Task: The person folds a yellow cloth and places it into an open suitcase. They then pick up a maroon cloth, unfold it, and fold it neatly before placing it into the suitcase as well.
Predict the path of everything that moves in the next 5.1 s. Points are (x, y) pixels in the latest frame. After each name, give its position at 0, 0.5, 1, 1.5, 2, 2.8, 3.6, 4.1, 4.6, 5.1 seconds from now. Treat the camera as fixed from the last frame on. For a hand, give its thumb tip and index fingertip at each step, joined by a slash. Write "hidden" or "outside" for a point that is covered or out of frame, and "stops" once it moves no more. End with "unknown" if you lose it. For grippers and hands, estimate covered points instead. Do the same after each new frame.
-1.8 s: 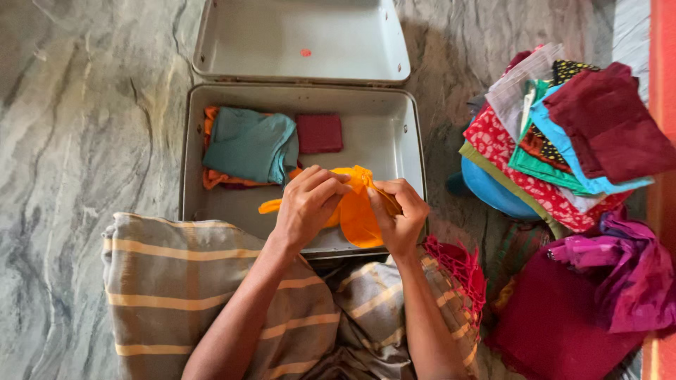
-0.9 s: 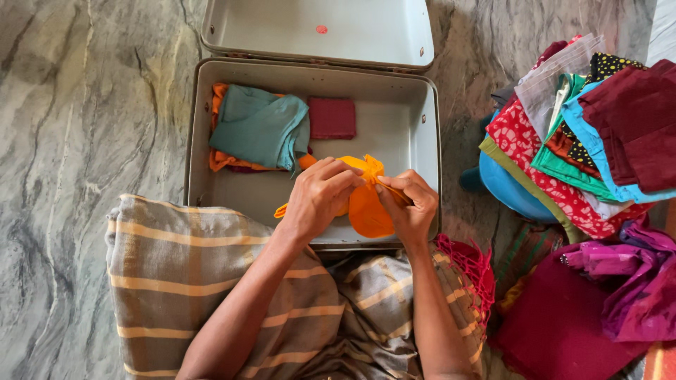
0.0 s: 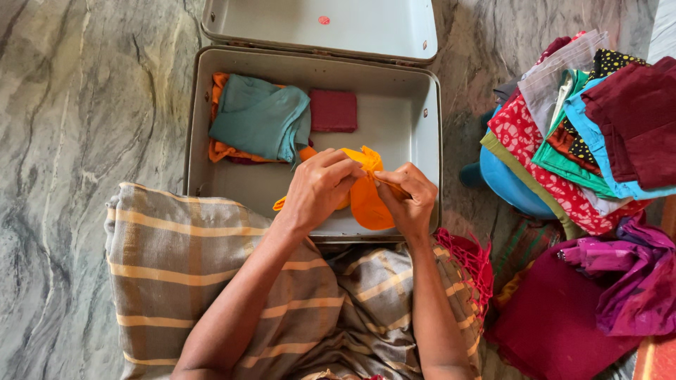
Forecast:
yellow-orange blouse: (365, 190) (362, 195) (357, 186) (353, 182) (351, 173) (353, 168) (355, 173) (343, 170) stops
left hand: (355, 178)/(356, 173) (350, 169)/(351, 166) (349, 160)/(351, 155) (347, 162)/(348, 158) (347, 158)/(351, 148) (362, 169)/(363, 157) (360, 172)/(363, 159) (328, 154)/(343, 148) (345, 160)/(346, 153) (359, 170)/(358, 159)
right hand: (377, 181)/(379, 170) (391, 181)/(380, 185) (361, 183)/(374, 177) (365, 183)/(369, 173) (363, 186)/(365, 182) (377, 182)/(385, 185) (373, 184)/(378, 181) (354, 193)/(363, 187) (366, 184)/(369, 179) (371, 183)/(379, 178)

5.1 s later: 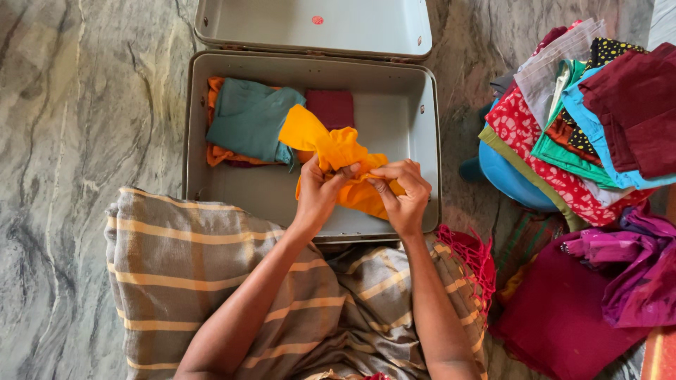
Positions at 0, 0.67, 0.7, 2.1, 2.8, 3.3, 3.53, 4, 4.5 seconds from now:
left hand: (356, 165)/(354, 154) (357, 169)/(358, 159) (357, 169)/(358, 160) (338, 162)/(340, 154) (348, 175)/(349, 163) (349, 176)/(352, 173) (352, 180)/(354, 180) (352, 180)/(356, 174) (339, 175)/(341, 163)
right hand: (368, 177)/(375, 172) (366, 178)/(369, 179) (365, 179)/(368, 180) (363, 183)/(361, 171) (378, 171)/(383, 167) (376, 172)/(383, 168) (377, 172)/(384, 168) (377, 174)/(383, 173) (365, 177)/(371, 180)

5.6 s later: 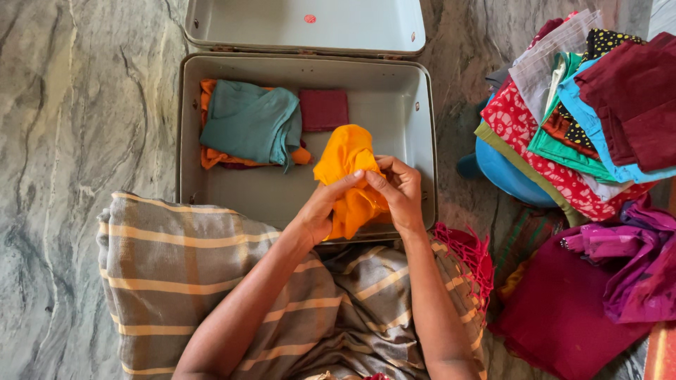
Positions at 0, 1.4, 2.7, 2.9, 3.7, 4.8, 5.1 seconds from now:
yellow-orange blouse: (349, 174) (327, 168) (331, 166) (330, 166) (326, 166) (371, 164) (366, 164)
left hand: (355, 174)/(363, 169) (352, 172)/(351, 165) (352, 171)/(350, 168) (351, 172)/(350, 169) (353, 171)/(346, 160) (344, 167)/(339, 151) (337, 157)/(333, 148)
right hand: (369, 173)/(367, 168) (362, 179)/(367, 175) (367, 176)/(373, 178) (366, 177)/(371, 176) (360, 180)/(358, 171) (419, 156)/(423, 153) (412, 152)/(417, 152)

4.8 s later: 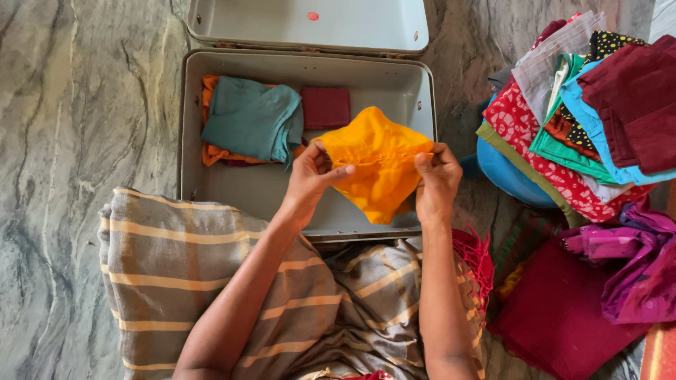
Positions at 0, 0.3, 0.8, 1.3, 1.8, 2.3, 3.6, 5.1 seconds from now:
yellow-orange blouse: (374, 163) (369, 163) (390, 168) (373, 167) (350, 166) (336, 160) (390, 179) (379, 109)
left hand: (347, 165)/(342, 149) (340, 155)/(336, 146) (318, 146)/(313, 140) (334, 186)/(347, 160) (328, 158)/(324, 144) (284, 142)/(296, 135) (203, 111)/(232, 110) (237, 51)/(235, 18)
right hand: (422, 155)/(425, 152) (415, 151)/(419, 151) (438, 145)/(439, 150) (427, 160)/(422, 158) (342, 181)/(360, 165) (416, 169)/(414, 152) (615, 148)/(596, 142) (571, 74)/(573, 60)

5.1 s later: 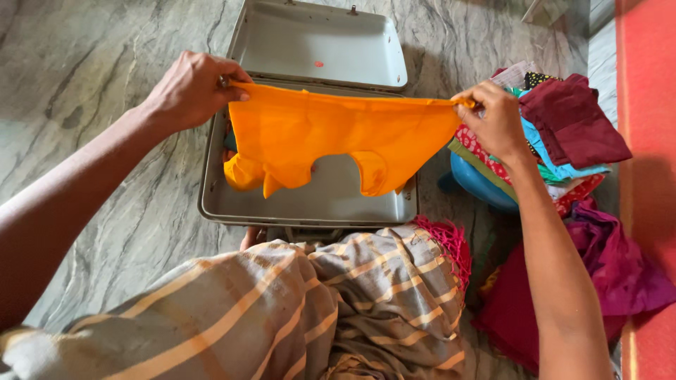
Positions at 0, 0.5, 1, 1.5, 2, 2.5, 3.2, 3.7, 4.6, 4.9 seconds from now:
yellow-orange blouse: (336, 132) (338, 113) (337, 137) (347, 150) (325, 159) (348, 160) (402, 115) (447, 134) (418, 151) (416, 162)
left hand: (247, 94)/(248, 78) (242, 60)/(235, 46) (263, 72)/(259, 78) (321, 99)/(325, 77) (283, 112)/(297, 114) (343, 114)/(356, 102) (354, 183)/(355, 171) (394, 236)/(396, 208) (368, 183)/(353, 161) (355, 172)/(358, 155)
right hand: (457, 109)/(455, 101) (472, 98)/(471, 90) (435, 82)/(436, 84) (384, 111)/(381, 86) (436, 122)/(429, 118) (372, 106)/(370, 78) (468, 77)/(454, 69) (499, 92)/(498, 87) (450, 118)/(456, 105) (445, 126)/(449, 109)

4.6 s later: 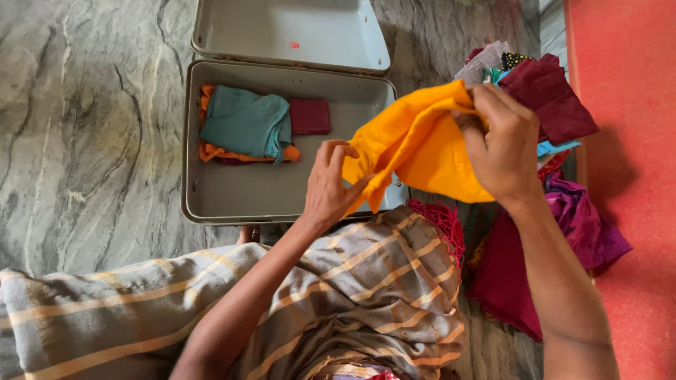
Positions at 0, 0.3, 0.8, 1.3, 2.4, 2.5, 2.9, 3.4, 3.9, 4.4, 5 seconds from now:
yellow-orange blouse: (423, 145) (418, 155) (444, 133) (443, 134) (443, 134) (442, 132) (461, 135) (453, 149) (453, 147) (421, 146) (351, 161)
left hand: (368, 177)/(352, 156) (351, 166)/(353, 148) (344, 172)/(356, 160) (349, 181)/(351, 169) (335, 175)/(333, 160) (345, 177)/(344, 162) (381, 201)/(381, 167) (379, 205)/(361, 153) (369, 186)/(355, 147) (313, 150)/(306, 134) (281, 132)/(271, 133)
right hand: (459, 112)/(466, 98) (453, 120)/(457, 103) (486, 86)/(512, 96) (496, 87)/(514, 95) (501, 95)/(508, 91) (503, 92)/(512, 93) (508, 93)/(524, 100) (495, 101)/(509, 99) (496, 102)/(516, 104) (503, 123)/(505, 104) (443, 146)/(445, 129)

